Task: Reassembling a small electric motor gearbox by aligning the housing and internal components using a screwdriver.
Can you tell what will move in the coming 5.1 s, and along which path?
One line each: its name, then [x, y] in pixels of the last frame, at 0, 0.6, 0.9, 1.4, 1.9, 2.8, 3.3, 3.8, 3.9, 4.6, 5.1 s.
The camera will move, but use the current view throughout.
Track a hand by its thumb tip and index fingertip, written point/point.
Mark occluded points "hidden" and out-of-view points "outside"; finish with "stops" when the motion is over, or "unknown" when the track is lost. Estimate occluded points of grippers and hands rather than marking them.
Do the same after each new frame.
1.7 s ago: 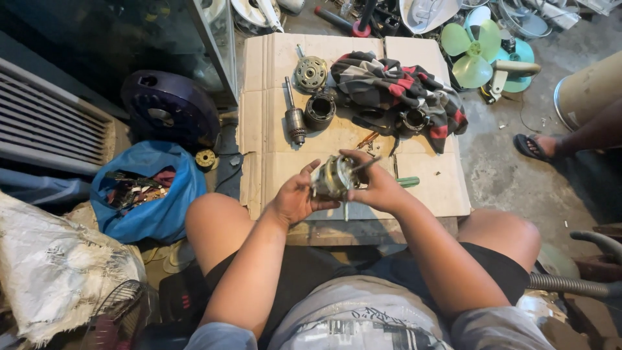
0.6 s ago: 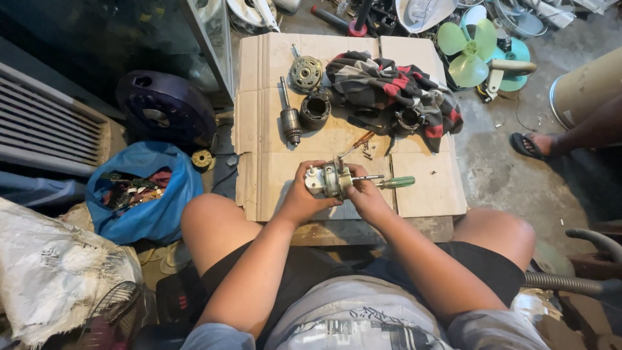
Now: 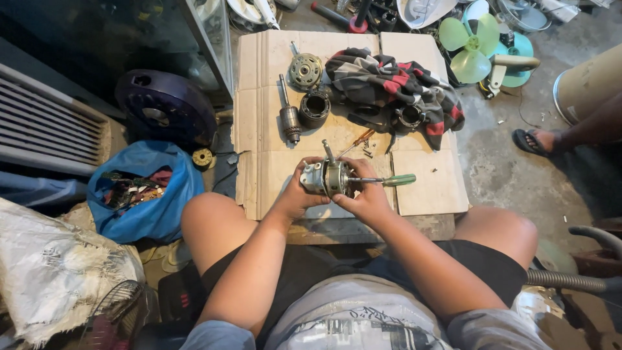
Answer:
metal fan motor with gearbox: [330, 179] [331, 179] [331, 181] [328, 183] [325, 187] [317, 179] [326, 186] [325, 186] [326, 185] [325, 188] [328, 181]
left hand: [334, 204]/[321, 159] [332, 206]/[322, 160] [331, 207]/[324, 161] [323, 204]/[324, 162] [310, 205]/[330, 168] [288, 177]/[323, 163] [301, 178]/[328, 172] [310, 179]/[331, 170] [310, 179]/[330, 169] [318, 180]/[328, 166] [322, 186]/[326, 168]
right hand: [332, 197]/[341, 158] [330, 201]/[344, 155] [330, 202]/[346, 154] [333, 204]/[340, 160] [337, 203]/[340, 166] [351, 195]/[361, 149] [327, 212]/[338, 163] [325, 210]/[340, 163] [325, 209]/[340, 163] [322, 215]/[334, 167] [321, 206]/[337, 160]

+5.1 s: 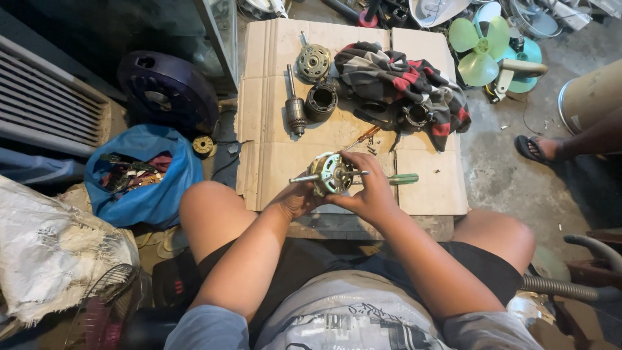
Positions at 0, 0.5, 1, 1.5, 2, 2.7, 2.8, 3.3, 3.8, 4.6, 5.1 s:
metal fan motor with gearbox: [331, 174] [339, 170] [345, 167] [342, 171] stops
left hand: [324, 179]/[330, 161] [321, 173]/[330, 161] [323, 158]/[341, 162] [314, 160]/[334, 167] [314, 158]/[342, 178] [323, 171]/[332, 155] [327, 175]/[335, 159] [344, 198]/[317, 154] [342, 198]/[319, 153] [340, 202]/[333, 158] [339, 201]/[330, 153]
right hand: [324, 199]/[343, 153] [344, 189]/[355, 149] [351, 189]/[361, 151] [348, 197]/[359, 152] [349, 199]/[359, 153] [349, 200]/[358, 151] [350, 199]/[358, 150] [347, 196]/[358, 153] stops

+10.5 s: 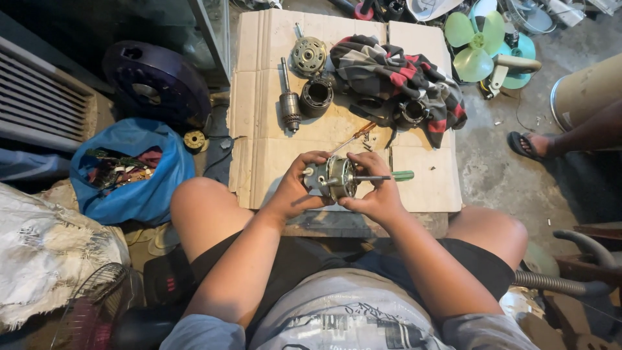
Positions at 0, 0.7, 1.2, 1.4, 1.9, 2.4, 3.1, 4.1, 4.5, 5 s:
right hand: [336, 204]/[350, 156] [336, 202]/[348, 153] [333, 202]/[346, 154] [334, 200]/[346, 154] [335, 205]/[349, 157] [331, 205]/[347, 159] [334, 198]/[339, 159] [334, 200]/[340, 162] stops

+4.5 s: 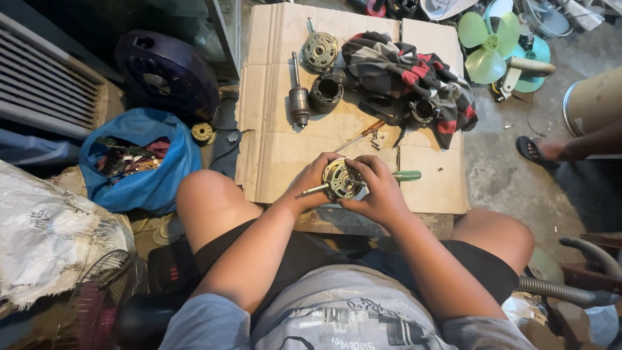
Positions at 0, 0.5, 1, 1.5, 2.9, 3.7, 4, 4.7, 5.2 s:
right hand: [341, 198]/[347, 160] [346, 198]/[347, 161] [346, 199]/[347, 161] [346, 198]/[348, 160] [334, 201]/[357, 154] stops

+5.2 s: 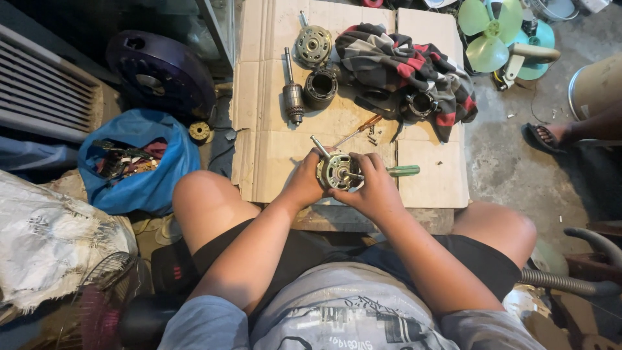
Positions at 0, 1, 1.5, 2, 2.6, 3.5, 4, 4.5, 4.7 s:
right hand: [334, 191]/[350, 155] [332, 191]/[352, 156] [332, 192]/[353, 158] [329, 196]/[349, 158] [331, 192]/[350, 155] [330, 190]/[350, 153] [331, 191]/[351, 154] [330, 192]/[352, 154] [340, 201]/[357, 144]

